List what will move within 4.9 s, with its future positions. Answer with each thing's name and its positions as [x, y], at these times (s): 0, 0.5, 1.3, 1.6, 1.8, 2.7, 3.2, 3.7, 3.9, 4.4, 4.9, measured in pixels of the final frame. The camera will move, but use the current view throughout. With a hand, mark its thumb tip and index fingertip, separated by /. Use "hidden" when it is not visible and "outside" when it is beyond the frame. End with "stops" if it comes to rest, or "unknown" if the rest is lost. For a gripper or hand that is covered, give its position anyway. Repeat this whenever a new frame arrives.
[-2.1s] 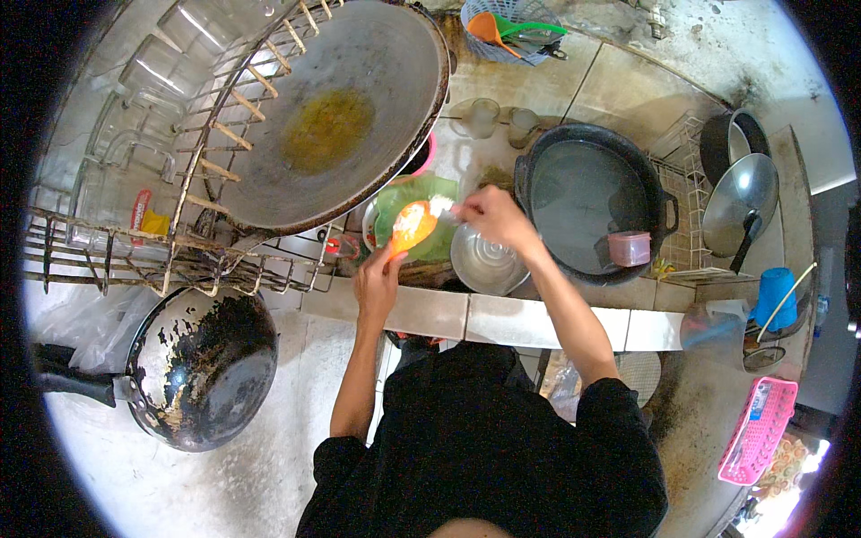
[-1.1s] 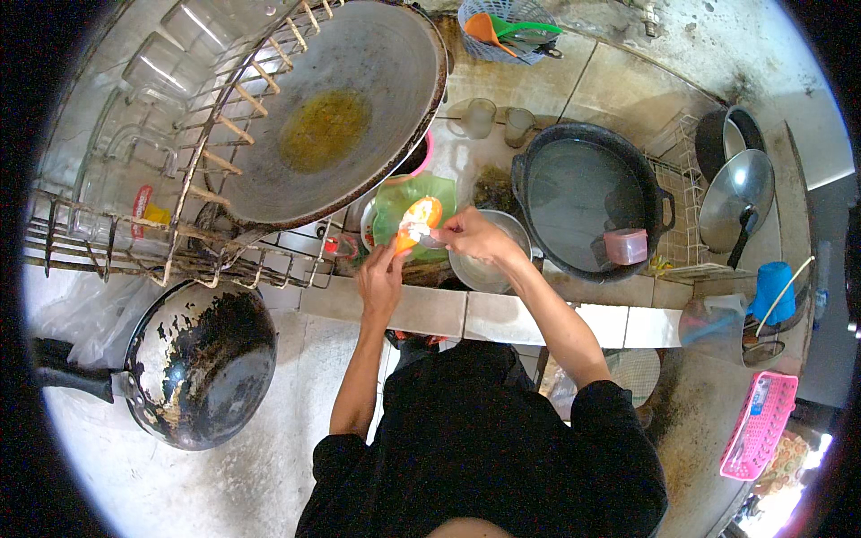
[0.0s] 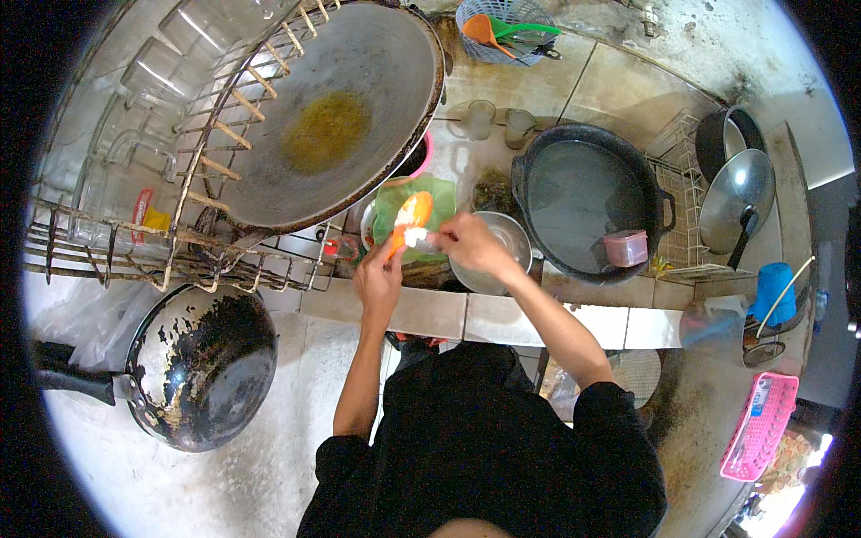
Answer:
orange plastic rice paddle: [410, 221] [418, 222] [414, 233] [413, 225] [418, 221] [418, 234] [421, 218] [422, 235] [414, 231] [418, 222] [413, 229]
small metal spoon with rice: [422, 239] [422, 238] [447, 213] [427, 244] [418, 251] [446, 202] [418, 248] [441, 206] [441, 214] [430, 238] [438, 224]
left hand: [400, 251]/[395, 235] [402, 252]/[398, 240] [402, 256]/[398, 245] [405, 252]/[401, 238] [401, 255]/[401, 239] [406, 260]/[402, 250] [409, 256]/[407, 246] [412, 257]/[407, 249] [409, 255]/[405, 250] [414, 253]/[411, 248] [413, 257]/[409, 255]
right hand: [431, 237]/[445, 243] [427, 238]/[441, 244] [453, 213]/[468, 222] [434, 244]/[447, 249] [425, 250]/[438, 257] [450, 204]/[462, 218] [424, 246]/[439, 253] [445, 206]/[459, 220] [444, 217]/[458, 228] [439, 238]/[454, 246] [446, 225]/[459, 231]

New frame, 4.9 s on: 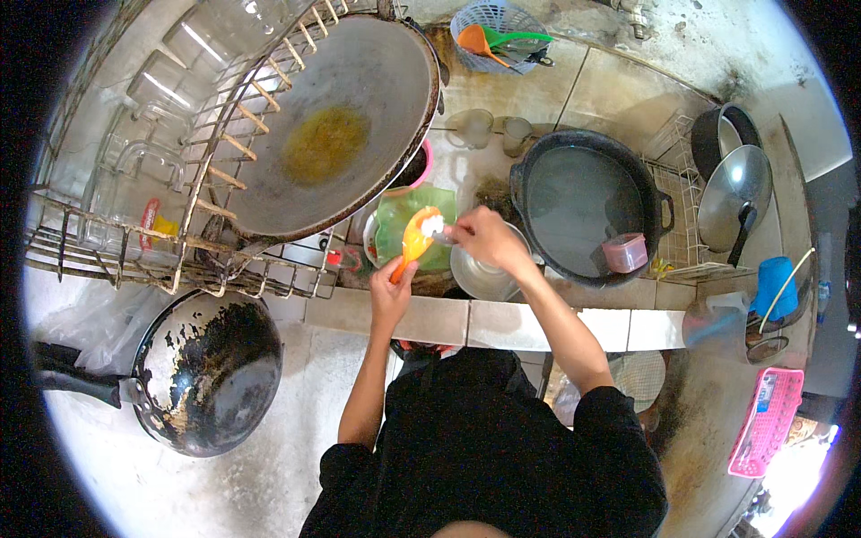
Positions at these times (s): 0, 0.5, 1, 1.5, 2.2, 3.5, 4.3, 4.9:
orange plastic rice paddle: [416, 237] [419, 236] [413, 231] [421, 240] [427, 235] [433, 249] [430, 248] [419, 221]
small metal spoon with rice: [440, 231] [435, 239] [436, 241] [439, 233] [439, 251] [457, 222] [462, 217] [434, 255]
right hand: [448, 232]/[461, 238] [443, 237]/[455, 243] [445, 241]/[458, 247] [448, 229]/[460, 236] [446, 250]/[458, 257] [460, 225]/[470, 236] [470, 219]/[481, 225] [441, 256]/[452, 264]

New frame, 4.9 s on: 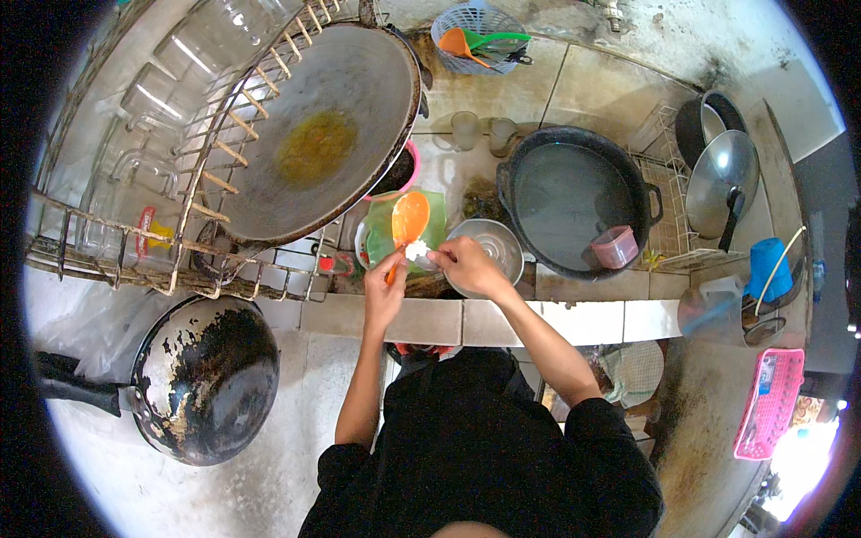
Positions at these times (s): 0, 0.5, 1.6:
orange plastic rice paddle: [408, 223] [411, 230] [421, 239]
small metal spoon with rice: [424, 256] [444, 212] [426, 247]
right hand: [431, 257]/[442, 264] [452, 215]/[461, 224] [446, 256]/[441, 246]

